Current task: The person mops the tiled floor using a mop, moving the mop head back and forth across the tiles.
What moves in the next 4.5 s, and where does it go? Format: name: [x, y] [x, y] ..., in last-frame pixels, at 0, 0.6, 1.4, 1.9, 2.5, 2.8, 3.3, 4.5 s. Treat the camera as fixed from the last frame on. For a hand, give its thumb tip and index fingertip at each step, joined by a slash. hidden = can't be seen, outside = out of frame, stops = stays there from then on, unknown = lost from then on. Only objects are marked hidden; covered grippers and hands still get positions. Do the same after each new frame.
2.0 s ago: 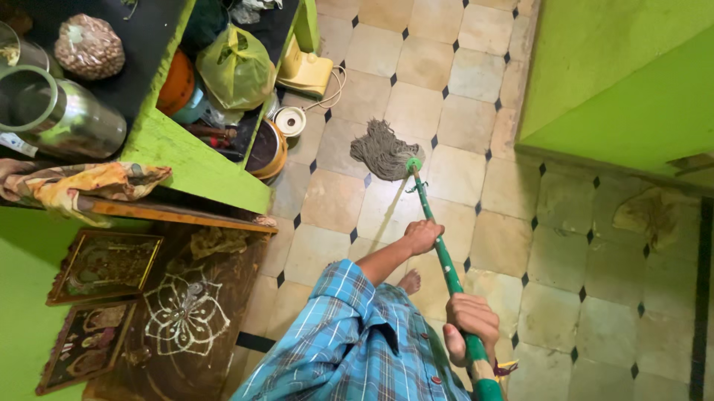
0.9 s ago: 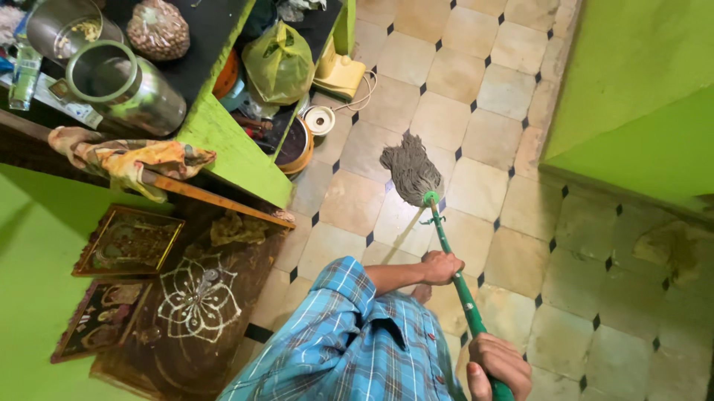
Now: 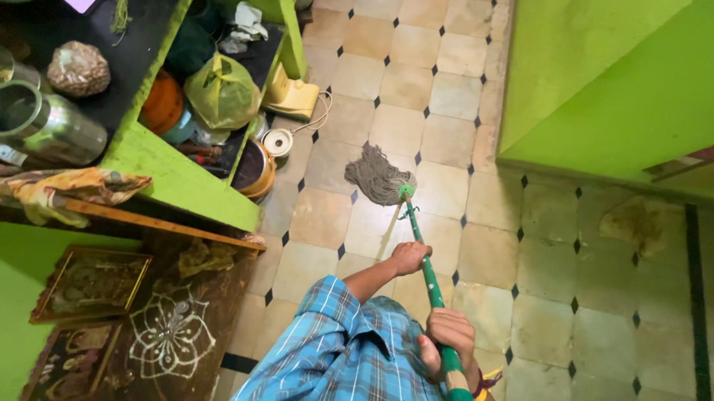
green-handled string mop: [417, 234] [424, 236] [430, 239] [425, 235] [422, 239] [419, 248] [418, 239] [425, 253]
left hand: [424, 265]/[425, 257] [431, 268]/[429, 263] [433, 270]/[435, 264] [430, 268]/[431, 261] [428, 274]/[429, 266] [423, 285]/[424, 280] [420, 276]/[422, 269] [417, 289]/[422, 284]
right hand: [419, 337]/[435, 341] [438, 341]/[459, 348] [437, 335]/[452, 343] [433, 337]/[442, 342] [432, 330]/[437, 337] [437, 355]/[442, 359] [412, 333]/[421, 342] [413, 344]/[419, 357]

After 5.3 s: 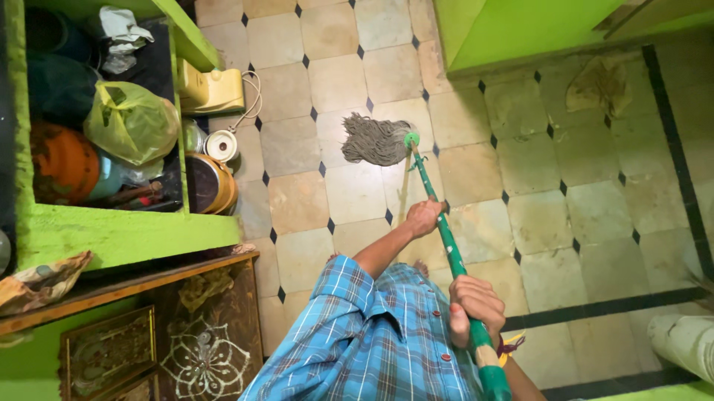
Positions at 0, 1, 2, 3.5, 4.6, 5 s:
green-handled string mop: [431, 193] [451, 221] [474, 212] [493, 226] [506, 208] [511, 224]
left hand: [438, 220]/[443, 212] [456, 250]/[457, 244] [467, 238]/[469, 232] [484, 251]/[486, 245] [490, 231]/[495, 228] [495, 250]/[498, 245]
right hand: [452, 301]/[464, 312] [480, 338]/[483, 354] [515, 331]/[517, 347] [547, 358]/[554, 373] [565, 336]/[558, 347] [595, 359]/[576, 365]

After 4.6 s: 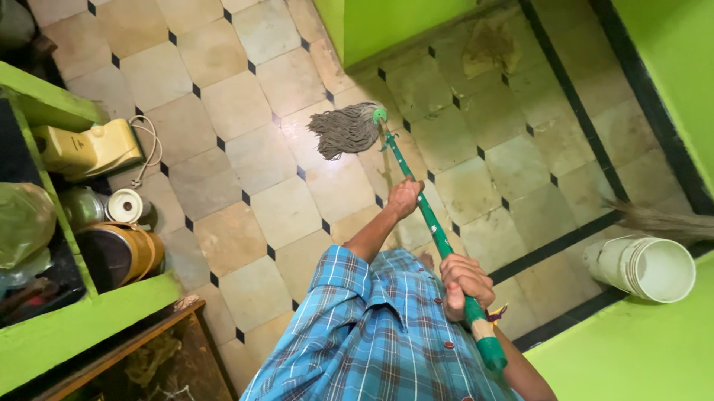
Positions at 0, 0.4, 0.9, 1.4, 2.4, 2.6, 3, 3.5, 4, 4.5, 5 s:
green-handled string mop: [407, 173] [415, 186] [420, 192] [420, 173] [425, 187] [422, 187] [418, 179] [420, 153] [407, 169] [414, 188] [414, 180]
left hand: [416, 196]/[419, 192] [426, 212]/[427, 206] [432, 221]/[432, 215] [426, 200]/[429, 194] [453, 240]/[441, 233] [449, 237]/[437, 232] [441, 224]/[432, 218] [431, 191]/[437, 182] [426, 189]/[408, 182] [434, 219]/[411, 202] [430, 206]/[409, 192]
right hand: [450, 278]/[454, 290] [474, 291]/[468, 302] [471, 307]/[478, 322] [451, 291]/[461, 297] [445, 287]/[451, 291] [433, 288]/[440, 289] [425, 267]/[432, 262] [456, 231]/[452, 209] [426, 223]/[416, 223] [445, 247]/[429, 248] [435, 232]/[424, 236]

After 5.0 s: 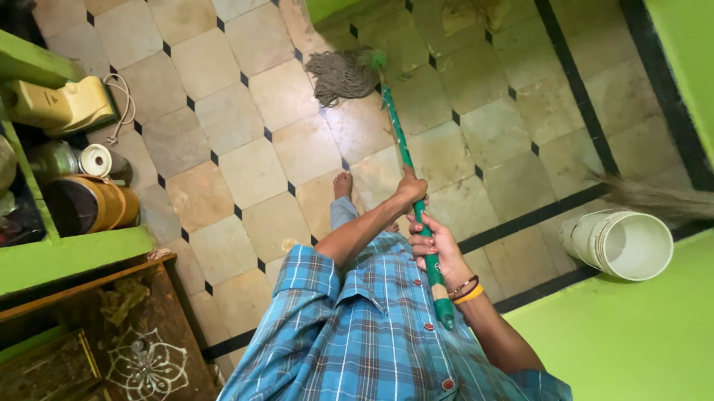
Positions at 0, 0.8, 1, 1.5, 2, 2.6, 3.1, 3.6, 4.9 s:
green-handled string mop: [405, 156] [396, 125] [402, 120] [406, 131] [420, 165] [417, 157] [410, 135] [414, 126] [439, 195]
left hand: [422, 182]/[401, 166] [409, 153]/[389, 139] [415, 138]/[398, 127] [423, 159]/[401, 145] [442, 200]/[417, 180] [436, 192]/[414, 172] [425, 161]/[400, 146] [426, 156]/[404, 139] [460, 236]/[435, 211]
right hand: [423, 214]/[412, 218] [413, 176]/[404, 182] [423, 163]/[414, 167] [434, 185]/[422, 189] [455, 233]/[438, 234] [441, 227]/[429, 229] [425, 190]/[420, 195] [432, 182]/[424, 186] [472, 277]/[457, 277]

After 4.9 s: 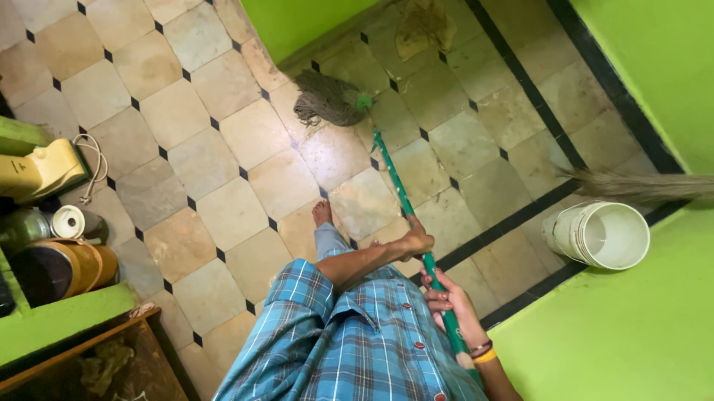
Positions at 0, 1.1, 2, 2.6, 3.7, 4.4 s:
green-handled string mop: [404, 200] [377, 136] [370, 109] [385, 126] [421, 199] [419, 189]
left hand: [431, 238]/[405, 217] [391, 164]/[372, 150] [386, 142]/[368, 120] [399, 161]/[380, 139] [445, 240]/[420, 213] [440, 225]/[416, 201]
right hand: [439, 270]/[426, 273] [389, 187]/[384, 191] [379, 157]/[373, 161] [396, 180]/[389, 182] [454, 271]/[440, 271] [444, 251]/[437, 256]

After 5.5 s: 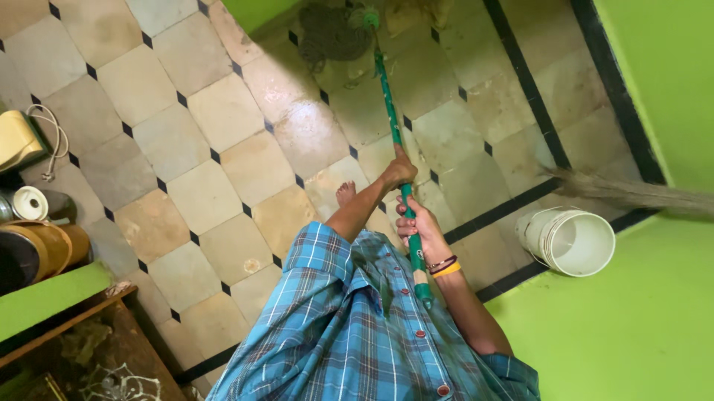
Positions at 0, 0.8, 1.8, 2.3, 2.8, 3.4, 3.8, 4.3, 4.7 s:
green-handled string mop: [396, 133] [393, 96] [415, 141] [427, 181] [441, 181] [430, 143] [429, 146] [443, 175] [454, 207]
left hand: [411, 169]/[388, 145] [408, 133]/[387, 109] [437, 182]/[412, 152] [458, 222]/[429, 195] [472, 222]/[441, 190] [453, 184]/[428, 159] [451, 184]/[426, 158] [467, 217]/[439, 187] [487, 257]/[454, 218]
right hand: [408, 196]/[403, 202] [401, 157]/[398, 161] [439, 211]/[429, 213] [469, 263]/[453, 262] [481, 262]/[467, 259] [448, 211]/[443, 215] [446, 218]/[440, 219] [470, 256]/[463, 259] [496, 302]/[481, 296]

